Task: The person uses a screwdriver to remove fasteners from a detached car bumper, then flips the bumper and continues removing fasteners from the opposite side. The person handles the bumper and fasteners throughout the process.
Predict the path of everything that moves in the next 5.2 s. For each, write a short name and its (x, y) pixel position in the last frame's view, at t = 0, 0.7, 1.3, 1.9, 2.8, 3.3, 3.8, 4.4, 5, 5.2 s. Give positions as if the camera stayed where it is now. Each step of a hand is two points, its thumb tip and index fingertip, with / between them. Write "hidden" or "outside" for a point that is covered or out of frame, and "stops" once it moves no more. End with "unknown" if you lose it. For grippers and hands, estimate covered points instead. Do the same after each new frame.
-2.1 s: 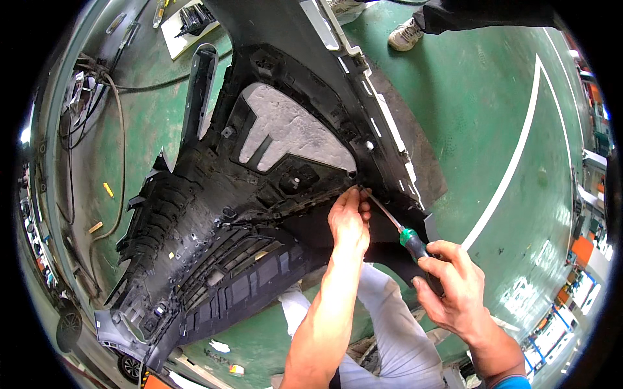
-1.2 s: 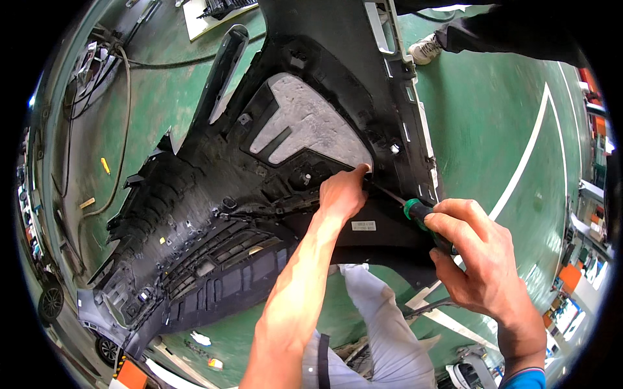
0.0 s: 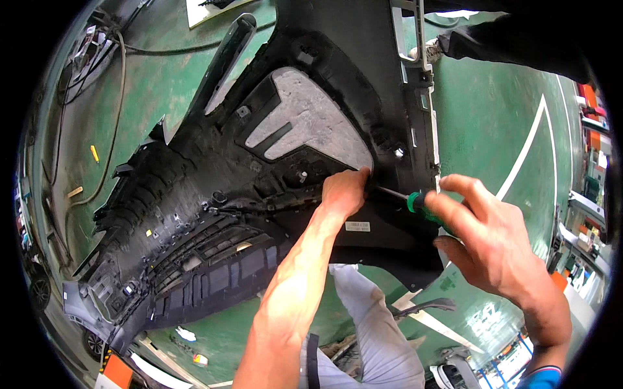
right hand: (440, 243)/(441, 201) (443, 219)/(445, 201) (446, 240)/(438, 201) (448, 235)/(435, 203) (444, 233)/(430, 200) (446, 223)/(434, 202) (451, 236)/(431, 209) (448, 226)/(438, 209) (441, 225)/(430, 199) (448, 223)/(442, 204)

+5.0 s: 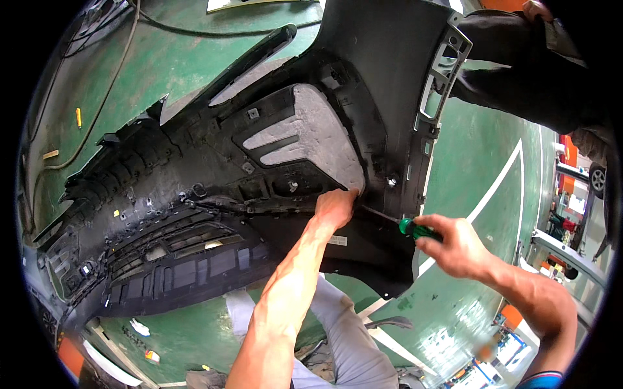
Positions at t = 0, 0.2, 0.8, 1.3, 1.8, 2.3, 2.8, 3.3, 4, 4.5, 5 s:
right hand: (422, 241)/(414, 219) (428, 240)/(423, 225) (420, 244)/(418, 222) (418, 240)/(415, 224) (416, 236)/(416, 221) (416, 243)/(416, 223) (418, 250)/(416, 225) (423, 254)/(414, 228) (414, 243)/(414, 221) (419, 249)/(411, 225) (425, 248)/(410, 223)

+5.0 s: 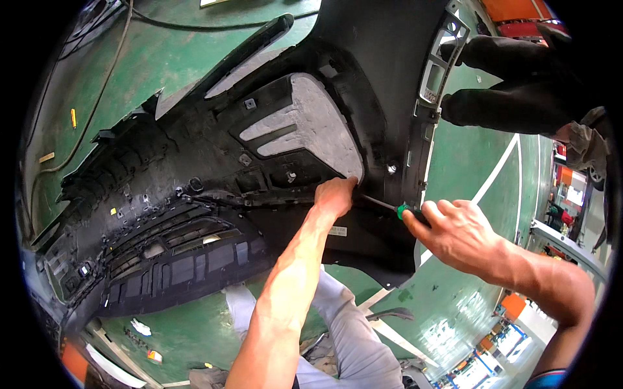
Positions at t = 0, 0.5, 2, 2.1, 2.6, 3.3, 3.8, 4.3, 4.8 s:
green and black screwdriver: (402, 211) (407, 217) (400, 220) (406, 222) (404, 224) (406, 231) (407, 237) (408, 230) (403, 222)
left hand: (344, 196)/(351, 184) (350, 199)/(357, 184) (346, 198)/(351, 185) (347, 198)/(352, 184) (338, 204)/(335, 186) (327, 206)/(329, 205) (340, 200)/(338, 192) (345, 210)/(348, 197) (348, 204)/(352, 195)
right hand: (426, 235)/(411, 210) (422, 239)/(416, 210) (414, 229)/(413, 218) (418, 236)/(417, 215) (419, 255)/(417, 225) (425, 274)/(420, 235) (433, 276)/(419, 239) (428, 272)/(420, 232) (432, 251)/(412, 222)

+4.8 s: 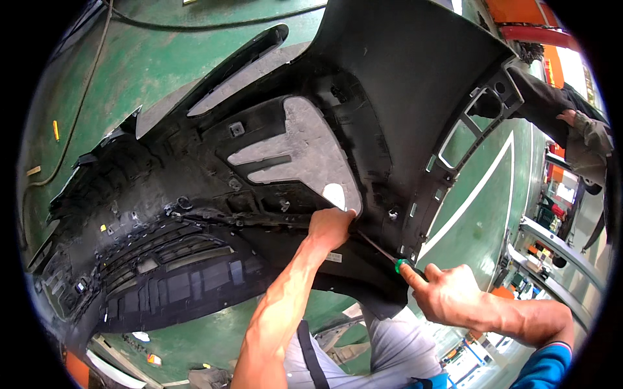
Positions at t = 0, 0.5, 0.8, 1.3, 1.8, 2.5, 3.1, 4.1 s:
green and black screwdriver: (400, 265) (399, 264) (400, 261) (398, 263) (398, 264) (397, 268) (397, 269) (307, 347)
left hand: (343, 229)/(347, 219) (344, 225)/(347, 218) (345, 226)/(349, 217) (344, 224)/(350, 216) (343, 226)/(349, 216) (345, 225)/(350, 216) (347, 217)/(347, 215) (249, 328)/(255, 323)
right hand: (426, 295)/(409, 266) (410, 289)/(410, 262) (427, 292)/(416, 253) (409, 289)/(412, 261) (416, 293)/(409, 262) (409, 299)/(408, 265) (408, 296)/(411, 265) (323, 370)/(321, 343)

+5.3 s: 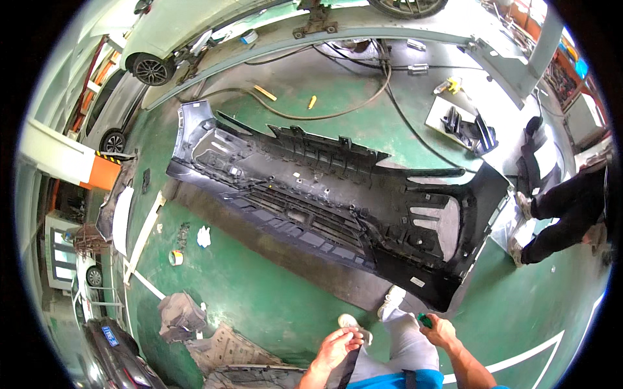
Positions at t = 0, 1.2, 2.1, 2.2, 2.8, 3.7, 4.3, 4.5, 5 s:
green and black screwdriver: (422, 318) (421, 322) (294, 263) (271, 251) (238, 240) (203, 228) (197, 219) (196, 228) (194, 253)
left hand: (348, 334)/(356, 330) (294, 383)/(297, 382) (265, 370)/(266, 368) (256, 374)/(257, 372) (234, 330)/(234, 329) (190, 259)/(193, 259) (224, 302)/(224, 302) (252, 310)/(254, 312) (215, 297)/(221, 297)
right hand: (421, 329)/(428, 315) (416, 330)/(421, 323) (297, 265)/(300, 266) (274, 254)/(276, 253) (231, 234)/(233, 233) (199, 231)/(206, 227) (196, 218)/(198, 216) (194, 226)/(196, 224) (194, 253)/(194, 250)

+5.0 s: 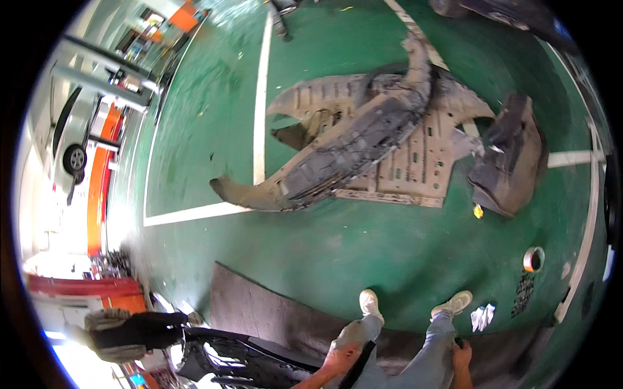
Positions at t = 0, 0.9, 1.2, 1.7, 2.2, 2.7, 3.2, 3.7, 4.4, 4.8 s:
green and black screwdriver: (458, 341) (344, 174) (347, 164) (364, 186) (366, 184) (371, 189) (368, 189) (371, 190) (369, 183) (359, 169)
dusty lower bumper panel with grille: (355, 146) (355, 146) (355, 146) (342, 167) (348, 160) (343, 164) (338, 157) (335, 173) (333, 173) (326, 171)
left hand: (359, 352)/(359, 345) (290, 283)/(292, 287) (287, 236)/(291, 239) (285, 215)/(294, 218) (294, 215)/(298, 213) (292, 213)/(292, 211) (288, 203)/(287, 197) (282, 206)/(290, 204) (292, 208)/(291, 203) (292, 208)/(291, 203)
right hand: (454, 346)/(461, 341) (353, 171)/(356, 159) (351, 149)/(356, 140) (362, 189)/(361, 178) (363, 185)/(361, 179) (368, 191)/(368, 186) (364, 192)/(365, 185) (367, 193)/(369, 186) (366, 187)/(367, 179) (357, 169)/(354, 159)

